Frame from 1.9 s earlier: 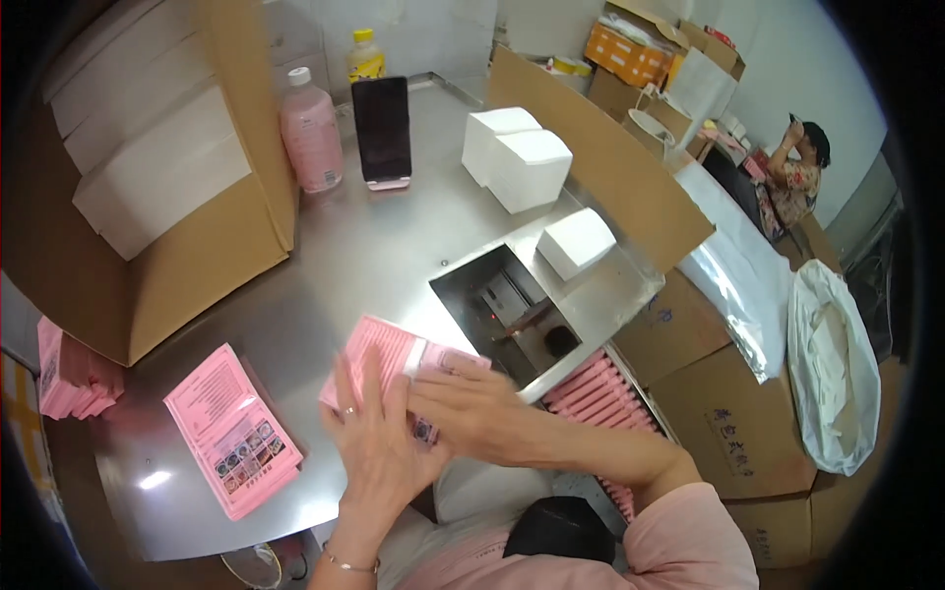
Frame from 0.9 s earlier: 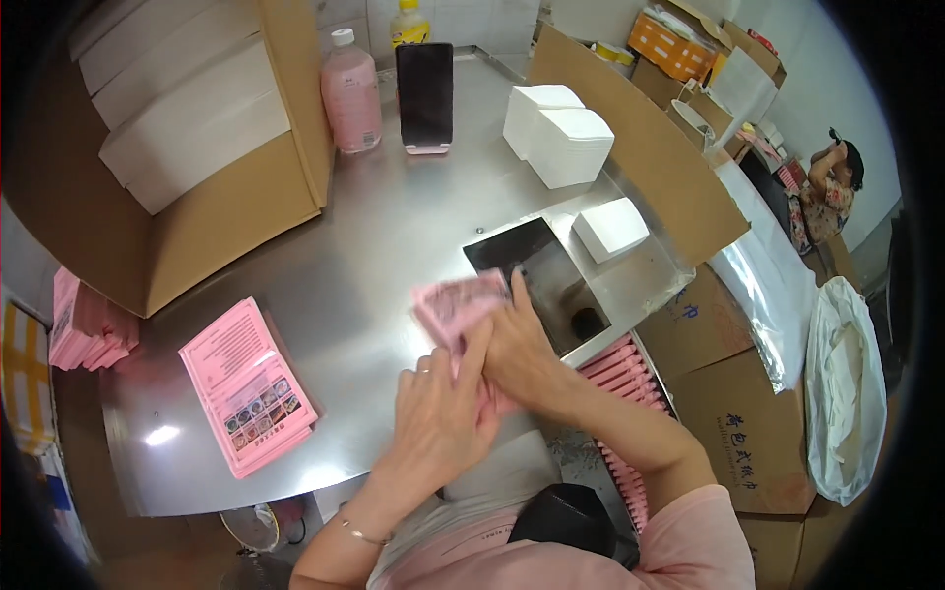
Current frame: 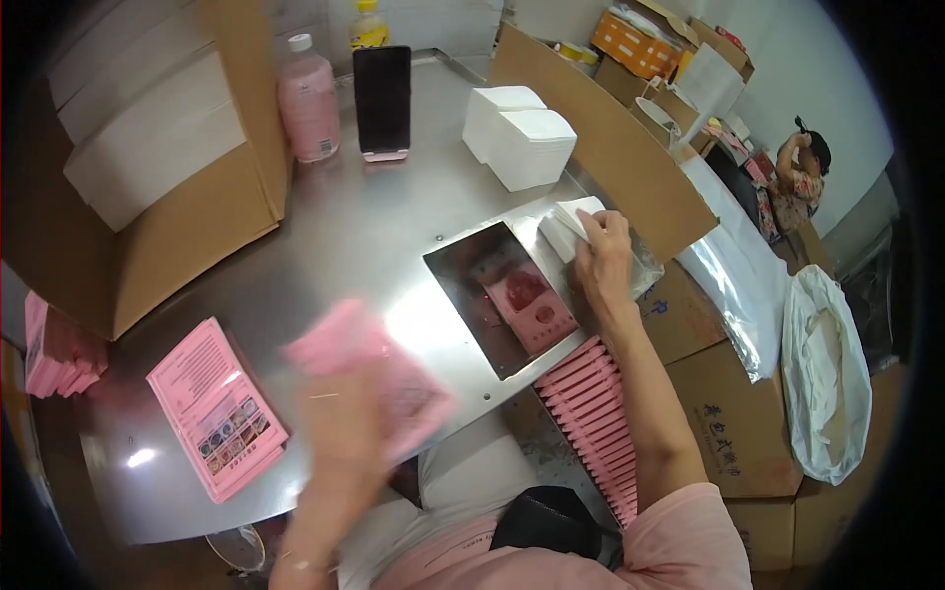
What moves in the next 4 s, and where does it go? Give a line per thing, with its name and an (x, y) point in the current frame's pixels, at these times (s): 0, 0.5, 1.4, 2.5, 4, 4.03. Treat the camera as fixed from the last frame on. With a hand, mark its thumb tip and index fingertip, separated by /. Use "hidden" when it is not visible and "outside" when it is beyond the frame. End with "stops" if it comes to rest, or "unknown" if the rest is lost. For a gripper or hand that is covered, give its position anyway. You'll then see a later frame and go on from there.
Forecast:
pink printed tissue wrapper: (369, 378) (407, 320) (438, 382) (530, 309) hidden hidden
pink printed tissue wrapper: (216, 407) (216, 407) (216, 407) (249, 373) (416, 352) (417, 354)
small bundle of white tissues: hidden (579, 225) (466, 331) hidden hidden hidden
left hand: (372, 411)/(364, 380) (432, 399)/(397, 337) (430, 417)/(421, 365) (262, 405)/(248, 380) (415, 392)/(383, 358) (422, 391)/(388, 358)
right hand: (578, 241)/(576, 219) (401, 377)/(378, 353) (500, 356)/(478, 337) (567, 241)/(570, 239) (555, 253)/(561, 255) (577, 233)/(579, 241)

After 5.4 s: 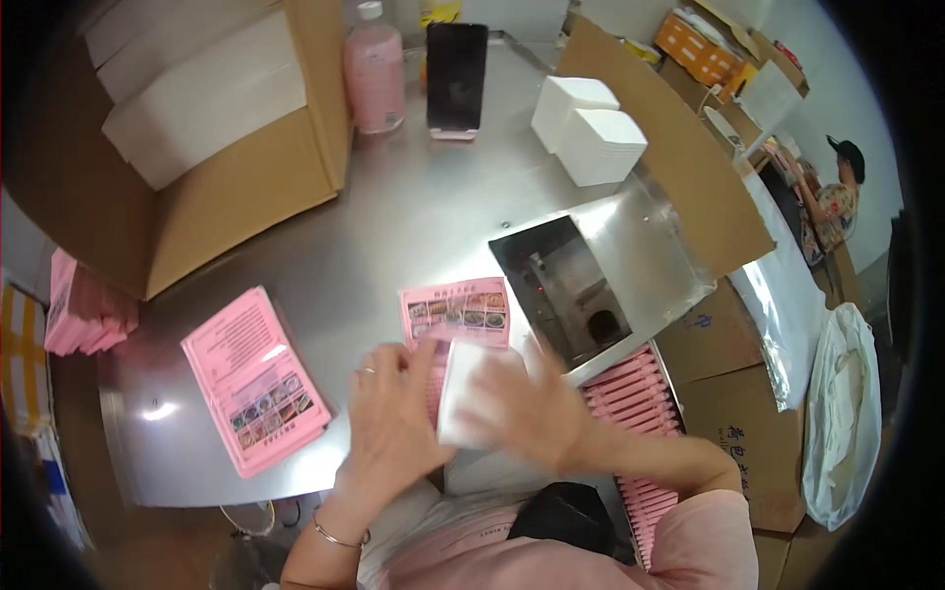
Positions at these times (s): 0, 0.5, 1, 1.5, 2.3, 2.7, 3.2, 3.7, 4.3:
pink printed tissue wrapper: (456, 336) (541, 291) (563, 286) hidden hidden hidden hidden hidden hidden
pink printed tissue wrapper: (255, 379) (255, 379) (255, 379) (255, 379) (469, 359) (467, 312) (466, 353) (478, 344) (567, 302)
tall white tissue stack: (564, 108) (564, 108) (558, 124) (594, 180) (605, 172) stops
white tissue stack: (602, 146) (602, 146) (591, 159) (630, 226) (645, 238) stops
small bundle of white tissues: hidden hidden hidden hidden hidden hidden (648, 206) (474, 398) hidden
left hand: (447, 406)/(437, 343) (459, 415)/(451, 362) (463, 427)/(457, 385) (420, 417)/(425, 374) (465, 402)/(466, 378) (484, 397)/(460, 327) (481, 387)/(463, 344) (464, 412)/(455, 340) (251, 422)/(242, 395)
right hand: (502, 402)/(472, 382) (546, 302)/(548, 296) (561, 87)/(567, 91) (618, 147)/(625, 139) (627, 248)/(627, 215) (468, 360)/(459, 346) (634, 228)/(638, 215) (480, 420)/(466, 394) (614, 248)/(621, 220)

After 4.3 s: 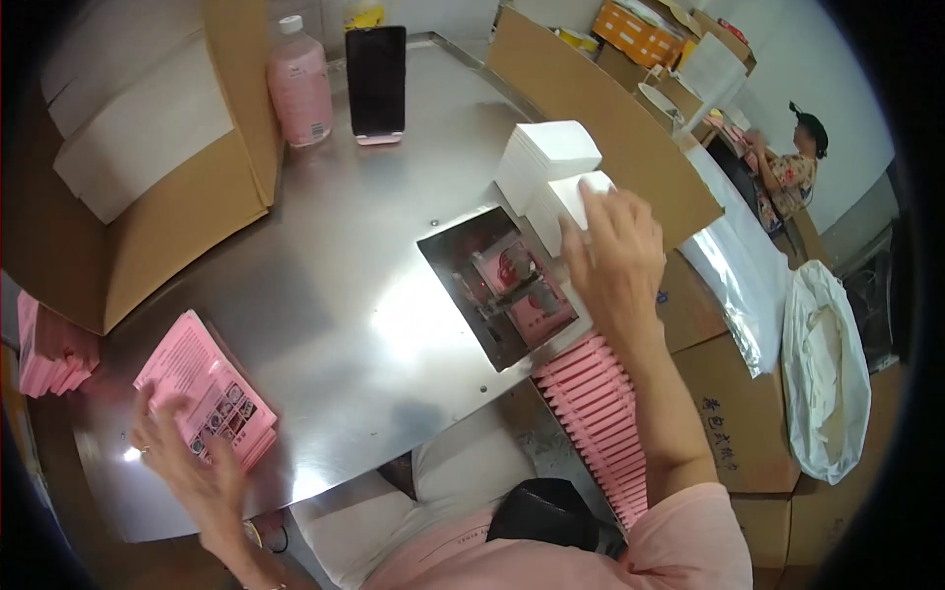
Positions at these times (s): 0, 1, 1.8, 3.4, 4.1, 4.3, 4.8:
pink printed tissue wrapper: (204, 392) (404, 352) (436, 366) hidden hidden hidden hidden
pink printed tissue wrapper: hidden (213, 400) (213, 400) (370, 326) (379, 351) (408, 363) (433, 302)
small bundle of white tissues: hidden (596, 203) (450, 348) hidden hidden hidden hidden
left hand: (216, 434)/(203, 406) (427, 391)/(398, 326) (425, 414)/(406, 357) (399, 390)/(351, 324) (403, 400)/(357, 346) (413, 409)/(384, 363) (418, 419)/(404, 343)
right hand: (564, 233)/(569, 205) (467, 341)/(458, 320) (490, 372)/(473, 345) (391, 321)/(387, 307) (562, 230)/(564, 225) (581, 239)/(574, 206) (441, 309)/(434, 284)

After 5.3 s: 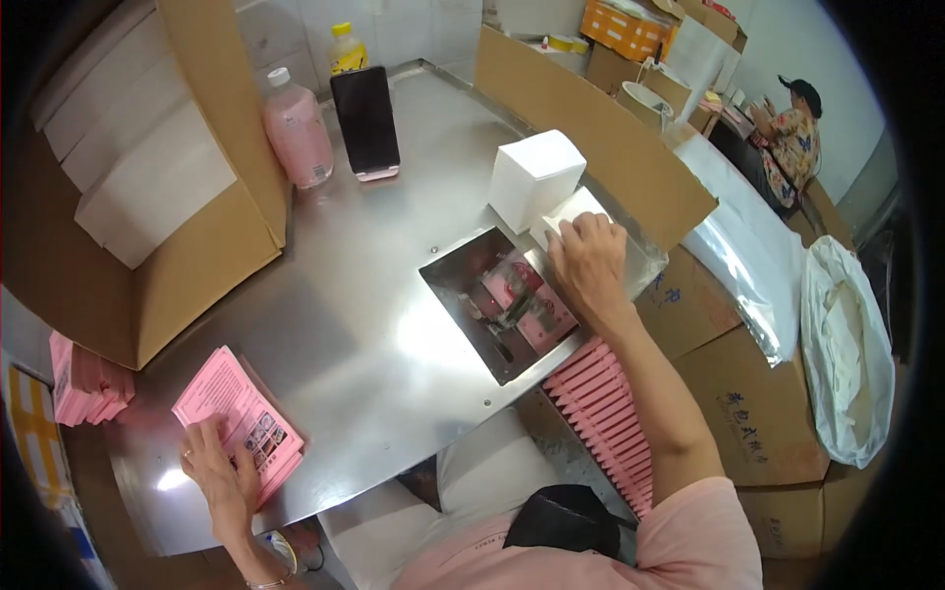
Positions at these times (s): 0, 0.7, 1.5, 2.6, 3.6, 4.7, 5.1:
pink printed tissue wrapper: (236, 422) (429, 357) (434, 370) (529, 291) hidden hidden hidden
pink printed tissue wrapper: hidden (236, 432) (236, 432) (234, 417) (409, 371) (461, 321) (522, 300)
white tissue stack: (565, 220) (565, 220) (565, 220) (565, 220) (565, 220) (565, 220) (564, 246)
left hand: (223, 447)/(218, 430) (438, 419)/(412, 357) (440, 418)/(423, 377) (238, 440)/(231, 425) (430, 399)/(398, 356) (435, 430)/(425, 366) (301, 444)/(259, 408)
right hand: (556, 238)/(564, 226) (438, 385)/(421, 361) (567, 250)/(559, 224) (570, 245)/(572, 236) (572, 250)/(580, 241) (453, 314)/(454, 306) (548, 281)/(557, 262)

